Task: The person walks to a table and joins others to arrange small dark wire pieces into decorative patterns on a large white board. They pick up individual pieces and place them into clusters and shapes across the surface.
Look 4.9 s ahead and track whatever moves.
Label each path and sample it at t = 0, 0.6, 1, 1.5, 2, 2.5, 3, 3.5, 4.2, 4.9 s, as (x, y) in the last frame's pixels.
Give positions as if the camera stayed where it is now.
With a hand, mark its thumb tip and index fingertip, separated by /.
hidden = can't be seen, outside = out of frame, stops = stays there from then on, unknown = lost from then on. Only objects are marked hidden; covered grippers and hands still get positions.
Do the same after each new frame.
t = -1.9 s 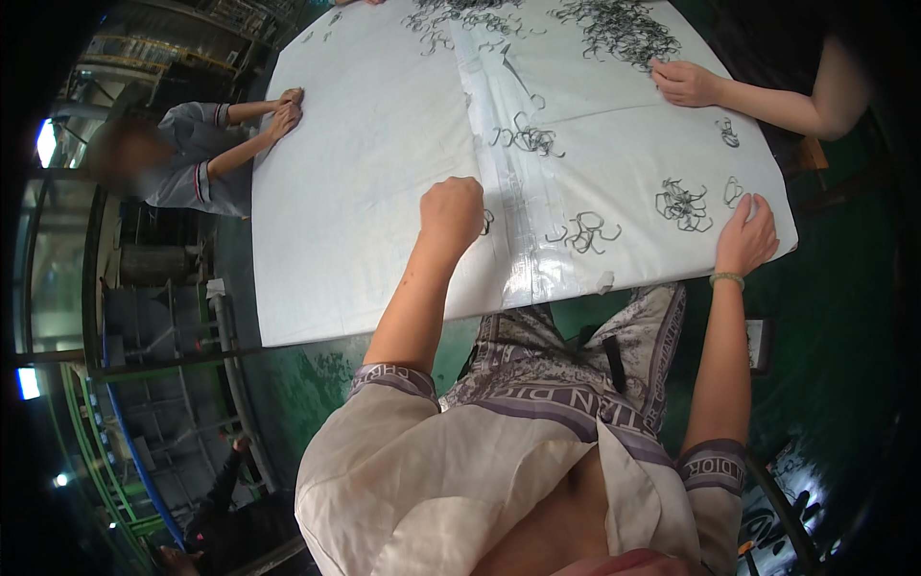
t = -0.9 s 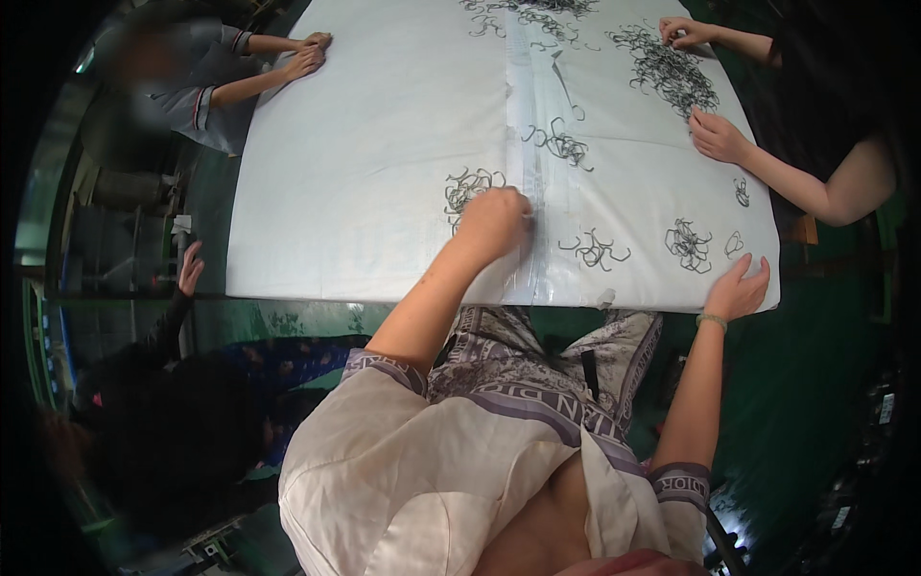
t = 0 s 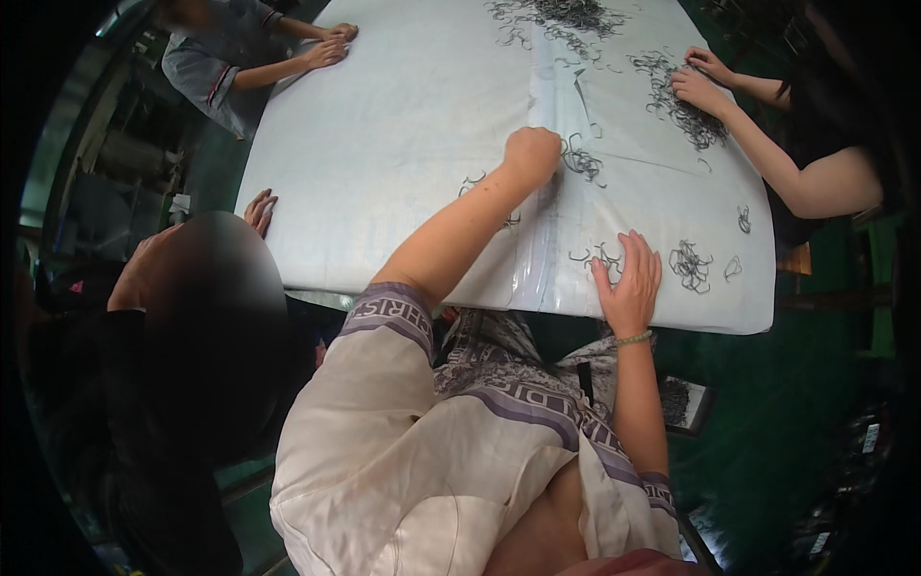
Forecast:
left hand: (541, 156)/(540, 153) (552, 146)/(547, 144) (547, 156)/(545, 152) (552, 170)/(552, 171) (532, 165)/(540, 161) (521, 177)/(518, 172) (508, 158)/(511, 157) (515, 160)/(517, 160) (584, 131)/(583, 131) (562, 166)/(572, 162)

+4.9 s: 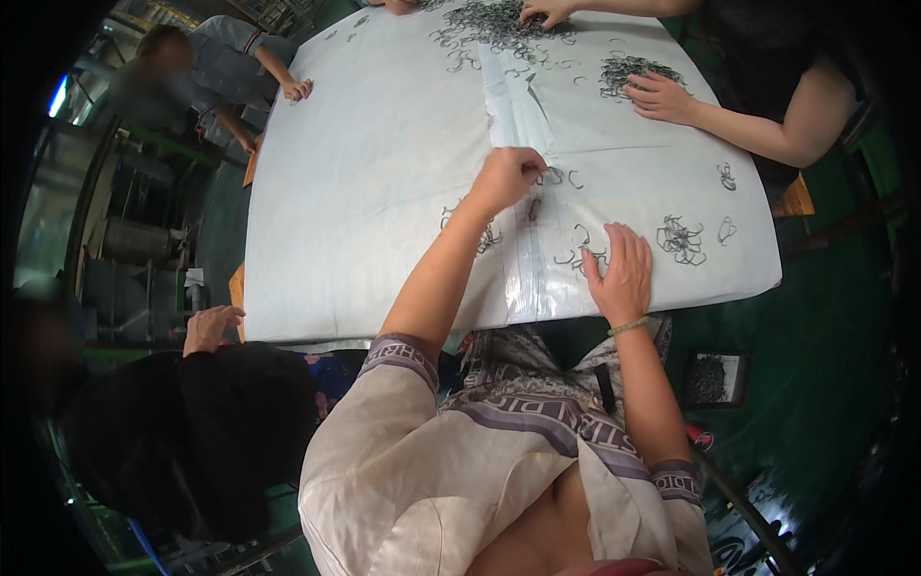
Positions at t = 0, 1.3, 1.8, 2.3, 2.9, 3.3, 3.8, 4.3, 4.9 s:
left hand: (531, 175)/(540, 168) (515, 192)/(514, 187) (518, 198)/(515, 197) (522, 202)/(517, 198) (466, 212)/(462, 209) (536, 188)/(536, 186) (510, 199)/(499, 193) (527, 179)/(524, 178) (548, 172)/(550, 169)
right hand: (590, 252)/(611, 226) (590, 251)/(610, 227) (592, 250)/(612, 227) (695, 246)/(710, 239) (732, 240)/(748, 241) (734, 242)/(748, 244) unknown

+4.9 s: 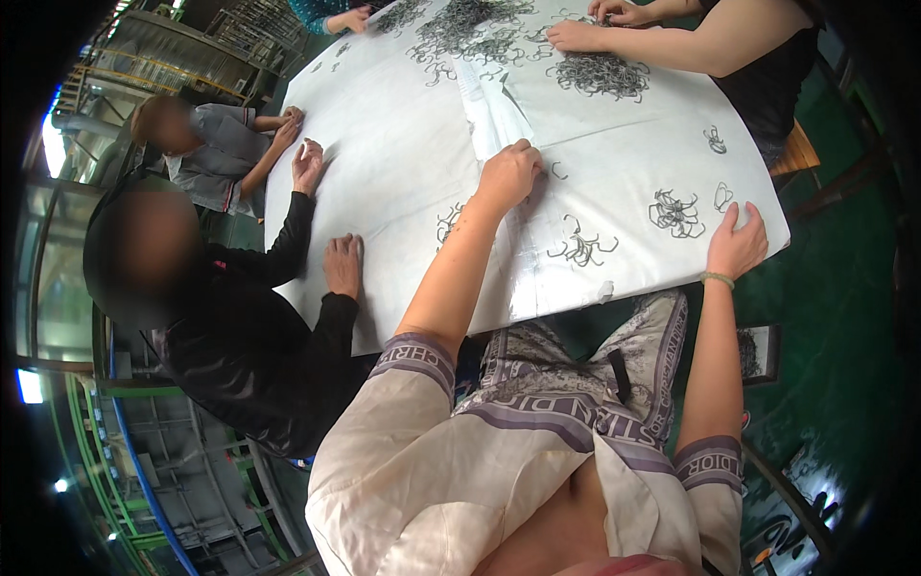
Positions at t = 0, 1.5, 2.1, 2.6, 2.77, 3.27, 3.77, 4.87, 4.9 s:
left hand: (536, 168)/(539, 164) (523, 151)/(521, 150) (538, 182)/(535, 185) (537, 180)/(539, 167) (539, 180)/(541, 169) (550, 201)/(545, 198) (535, 186)/(535, 182) (484, 207)/(479, 203) (477, 209)/(473, 205)

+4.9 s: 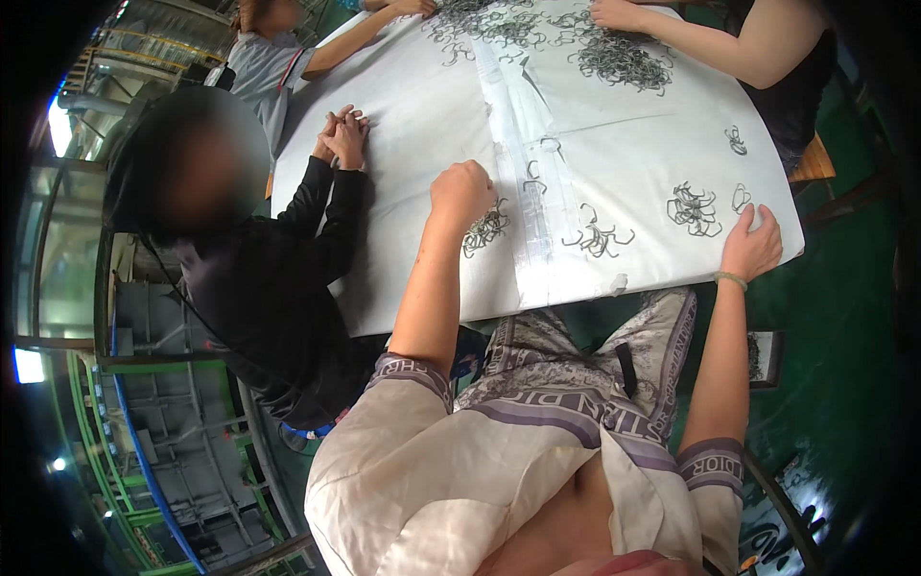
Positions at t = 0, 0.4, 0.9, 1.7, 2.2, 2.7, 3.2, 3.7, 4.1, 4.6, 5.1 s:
small curved dark wire piece: hidden hidden hidden hidden (553, 157) (550, 164) (547, 171) (558, 178) (585, 199) hidden hidden
left hand: (489, 193)/(485, 188) (503, 190)/(498, 188) (481, 192)/(482, 191) (538, 149)/(541, 149) (539, 161)/(535, 156) (522, 157)/(519, 156) (530, 173)/(527, 163) (545, 181)/(539, 177) (565, 193)/(568, 187) (597, 221)/(590, 182) (604, 192)/(578, 148)

